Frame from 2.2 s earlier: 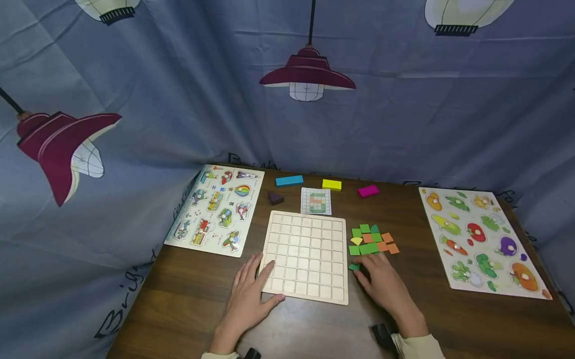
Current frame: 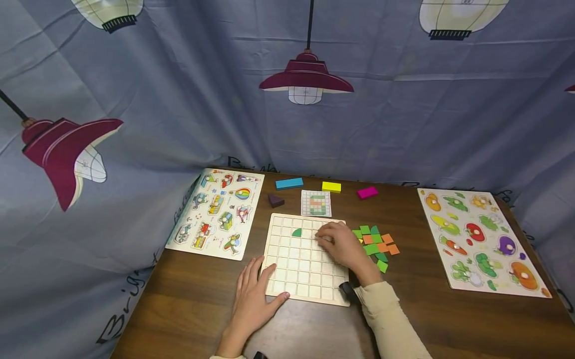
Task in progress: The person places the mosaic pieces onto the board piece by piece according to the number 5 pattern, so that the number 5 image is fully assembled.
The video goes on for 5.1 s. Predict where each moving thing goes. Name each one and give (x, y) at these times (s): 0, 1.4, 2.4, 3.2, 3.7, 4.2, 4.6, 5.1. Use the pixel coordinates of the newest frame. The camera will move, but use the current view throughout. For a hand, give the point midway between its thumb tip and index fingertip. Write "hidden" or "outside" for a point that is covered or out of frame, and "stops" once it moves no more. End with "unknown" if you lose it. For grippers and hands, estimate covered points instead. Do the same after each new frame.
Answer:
orange square tile: (393, 249) (396, 247) (373, 241) (295, 241) stops
right hand: (323, 240) (406, 249) (380, 242) (298, 246) (297, 246) (309, 250) (386, 244) (396, 244)

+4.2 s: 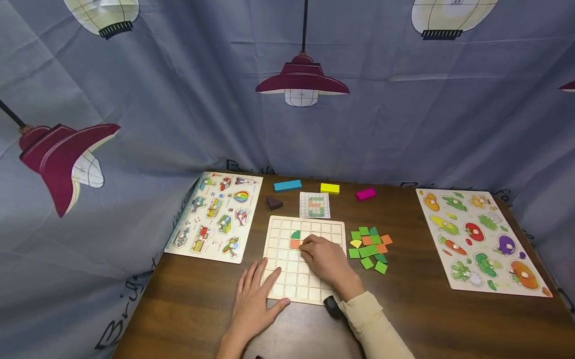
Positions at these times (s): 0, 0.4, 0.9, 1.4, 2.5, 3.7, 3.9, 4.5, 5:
orange square tile: (386, 239) (385, 238) (387, 244) (392, 247) (309, 255) (294, 254) stops
right hand: (308, 252) (385, 245) (395, 244) (400, 247) (313, 258) (297, 259) (299, 259) (375, 248) (403, 256)

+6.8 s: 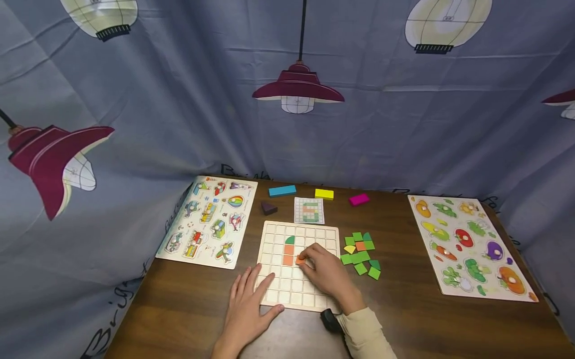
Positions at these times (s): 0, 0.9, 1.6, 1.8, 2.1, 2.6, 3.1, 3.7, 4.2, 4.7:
orange square tile: (360, 246) (360, 246) (359, 244) (370, 244) (380, 246) (380, 250) (376, 252) (317, 260) (309, 262) (310, 261)
right hand: (305, 264) (304, 265) (364, 249) (378, 248) (388, 253) (385, 252) (381, 251) (321, 261) (312, 265) (313, 265)

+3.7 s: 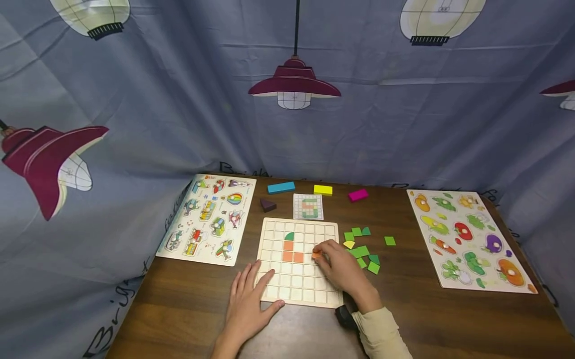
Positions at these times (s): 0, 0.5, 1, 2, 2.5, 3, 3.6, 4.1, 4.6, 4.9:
light green square tile: (374, 267) (374, 267) (374, 267) (372, 268) (373, 266) (372, 270) (369, 268) (326, 243) (300, 236) (299, 237)
right hand: (320, 258) (312, 261) (312, 262) (380, 263) (383, 268) (380, 273) (376, 271) (330, 247) (303, 238) (302, 239)

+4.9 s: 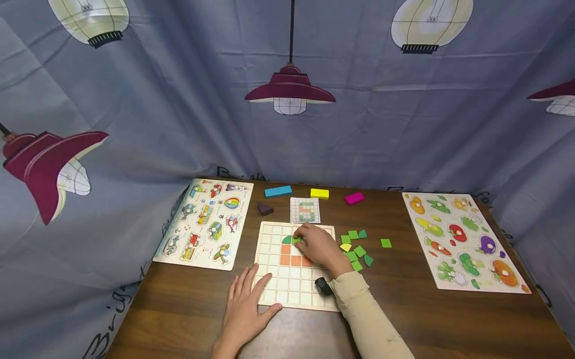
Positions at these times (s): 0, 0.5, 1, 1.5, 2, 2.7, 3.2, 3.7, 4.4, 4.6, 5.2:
light green square tile: (385, 243) (385, 243) (385, 244) (385, 245) (384, 247) (379, 246) (326, 245) (306, 241) stops
right hand: (300, 242) (303, 243) (370, 245) (391, 244) (391, 247) (385, 248) (331, 246) (309, 242) (316, 243) (336, 246) (366, 271)

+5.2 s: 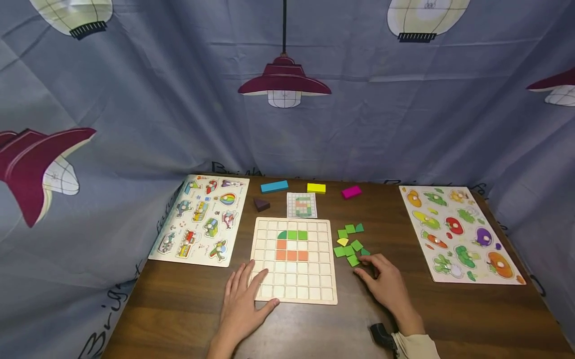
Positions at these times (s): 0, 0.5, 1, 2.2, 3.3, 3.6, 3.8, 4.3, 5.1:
light green square tile: (353, 260) (354, 259) (355, 261) (312, 235) stops
right hand: (363, 265) (358, 259) (360, 261) (315, 236) (351, 243) (357, 240) (359, 238) (354, 238) (353, 235)

